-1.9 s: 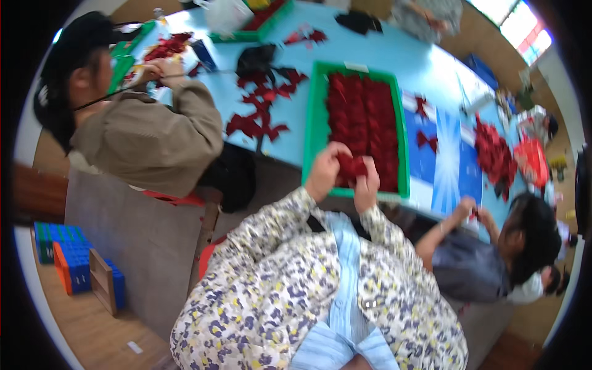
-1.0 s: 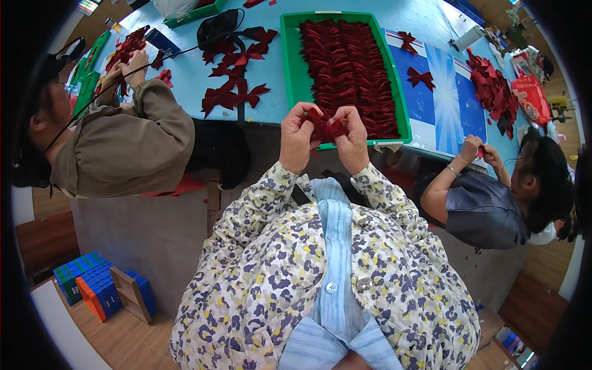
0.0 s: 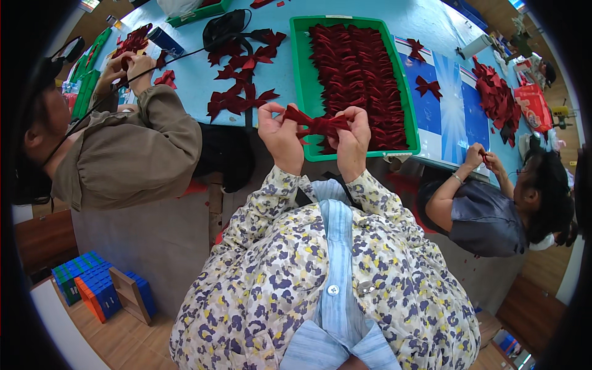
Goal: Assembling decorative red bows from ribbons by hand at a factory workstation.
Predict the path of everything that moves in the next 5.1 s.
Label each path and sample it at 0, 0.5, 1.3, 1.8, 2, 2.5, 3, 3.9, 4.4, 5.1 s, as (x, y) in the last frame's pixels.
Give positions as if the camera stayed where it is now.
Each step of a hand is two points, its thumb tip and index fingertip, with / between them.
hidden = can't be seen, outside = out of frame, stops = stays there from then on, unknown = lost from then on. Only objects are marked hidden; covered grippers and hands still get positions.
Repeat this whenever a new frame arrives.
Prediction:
dark red ribbon bow: (320, 126) (321, 122) (318, 105) (318, 106) (317, 108) (312, 114) (310, 119) (322, 104) (307, 113) (298, 112)
left hand: (292, 109)/(282, 109) (294, 104)/(283, 104) (287, 93)/(279, 89) (293, 100)/(294, 92) (294, 99)/(298, 91) (283, 100)/(282, 94) (284, 111)/(281, 105) (319, 118)/(325, 113) (300, 110)/(310, 101) (289, 105)/(303, 99)
right hand: (338, 124)/(343, 114) (340, 124)/(342, 107) (335, 109)/(336, 94) (332, 102)/(330, 94) (330, 103)/(326, 97) (331, 112)/(331, 97) (328, 118)/(328, 102) (338, 103)/(333, 95) (328, 118)/(332, 106) (329, 144)/(327, 122)

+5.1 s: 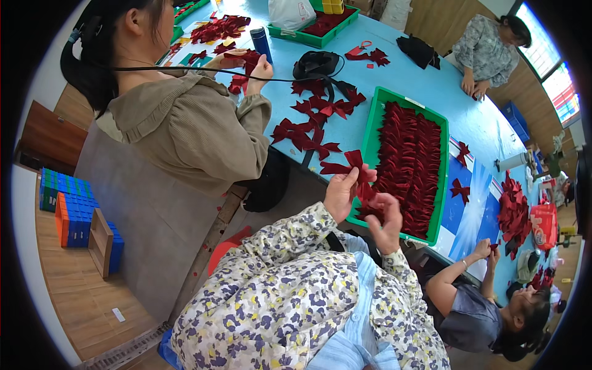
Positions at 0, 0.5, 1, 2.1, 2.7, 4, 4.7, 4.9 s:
dark red ribbon bow: (360, 178) (364, 190) (382, 204) (376, 213) (381, 211) (375, 222) (373, 226) (371, 227)
left hand: (357, 168)/(368, 169) (367, 193)/(372, 184) (379, 216)/(378, 206) (375, 204)/(378, 206) (375, 205)/(377, 200) (364, 205)/(365, 200) (362, 216)/(360, 212) (361, 218)/(359, 215)
right hand: (374, 215)/(381, 197) outside (398, 208)/(403, 205) (396, 206)/(396, 195) (393, 208)/(390, 203) (393, 233)/(393, 233) (385, 234)/(383, 233) (382, 235)/(380, 231)

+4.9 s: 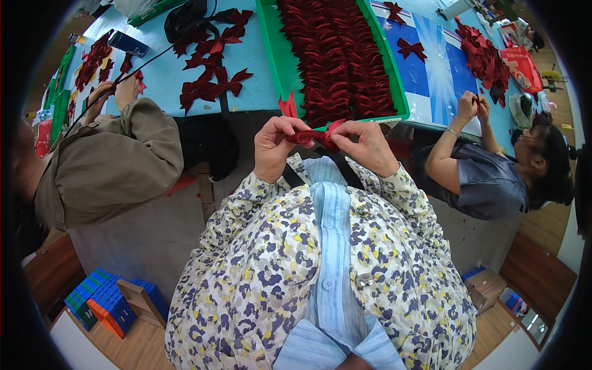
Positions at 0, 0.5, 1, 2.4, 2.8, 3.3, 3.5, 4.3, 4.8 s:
dark red ribbon bow: (317, 136) (317, 135) (315, 138) (324, 134) (325, 136) (327, 138) (324, 146) (320, 165) (319, 173)
left hand: (298, 134)/(293, 132) (298, 134)/(298, 130) (299, 138)/(302, 133) (311, 143)/(319, 139) (314, 141)/(322, 139) (307, 138)/(312, 134) (308, 145)/(312, 140) (307, 168)/(312, 161) (306, 177)/(310, 170)
right hand: (336, 138)/(333, 134) (337, 134)/(340, 131) (334, 143)/(337, 137) (340, 129)/(337, 122) (339, 128)/(335, 122) (348, 145)/(348, 127) (366, 149)/(370, 134) (340, 169)/(339, 165) (338, 176)/(337, 174)

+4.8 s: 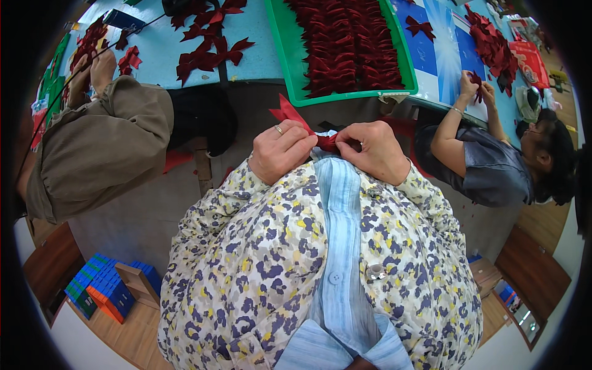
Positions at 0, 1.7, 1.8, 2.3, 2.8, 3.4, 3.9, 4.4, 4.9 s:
dark red ribbon bow: (323, 142) (319, 131) (319, 131) (320, 131) (324, 139) (322, 132) (321, 129) (322, 127) (317, 119)
left hand: (309, 146)/(314, 138) (303, 139)/(302, 134) (303, 140)/(302, 134) (300, 139)/(303, 133) (304, 144)/(314, 139) (306, 141)/(309, 134) (303, 146)/(309, 133) (304, 144)/(310, 131) (301, 122)/(302, 118)
right hand: (343, 146)/(342, 144) (344, 138)/(343, 128) (344, 138)/(341, 128) (348, 135)/(349, 124) (346, 141)/(343, 135) (346, 143)/(345, 137) (344, 149)/(339, 138) (339, 141)/(335, 127) (357, 116)/(362, 105)

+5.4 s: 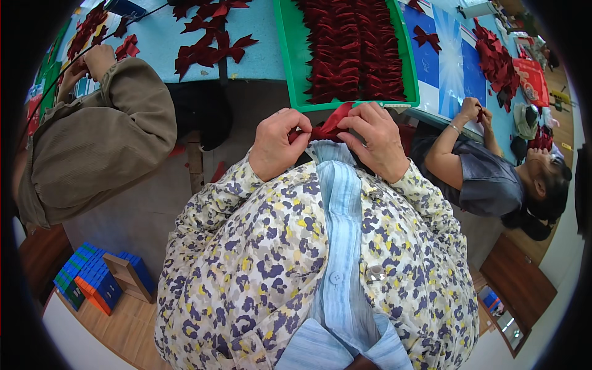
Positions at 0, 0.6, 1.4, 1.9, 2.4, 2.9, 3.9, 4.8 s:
dark red ribbon bow: (319, 133) (323, 144) (324, 146) (323, 148) (319, 144) (318, 143) (319, 152) (325, 139)
left hand: (303, 133)/(306, 130) (305, 144)/(317, 140) (305, 150)/(320, 145) (307, 149)/(318, 142) (307, 138)/(305, 138) (308, 140)/(304, 139) (307, 146)/(303, 145) (310, 133)/(307, 139)
right hand: (345, 136)/(346, 125) (342, 147)/(343, 142) (342, 148)/(342, 144) (338, 154)/(338, 148) (335, 150)/(339, 144) (337, 147)/(341, 145) (340, 156)/(342, 153) (343, 133)/(338, 139)

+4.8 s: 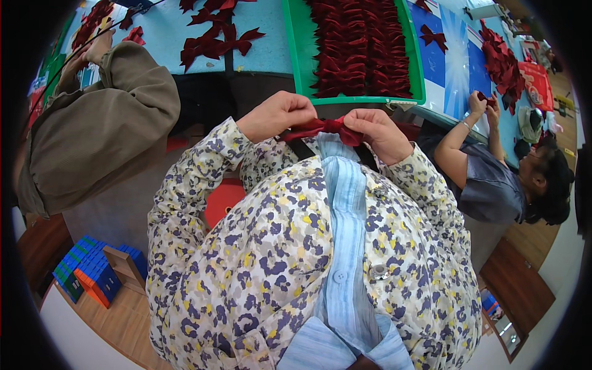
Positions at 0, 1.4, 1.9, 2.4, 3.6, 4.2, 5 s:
dark red ribbon bow: (329, 126) (332, 107) (330, 101) (341, 106) (337, 78) (331, 57) (337, 81)
left hand: (313, 119)/(310, 126) (326, 108)/(331, 108) (327, 110)/(326, 102) (336, 120)/(344, 109) (316, 51)/(322, 53) (329, 61)/(333, 49) (326, 77)/(340, 72)
right hand: (348, 119)/(342, 126) (346, 105)/(338, 97) (353, 99)/(356, 80) (350, 86)/(350, 85) (354, 69)/(351, 68) (359, 63)/(358, 62) (342, 59)/(335, 65)

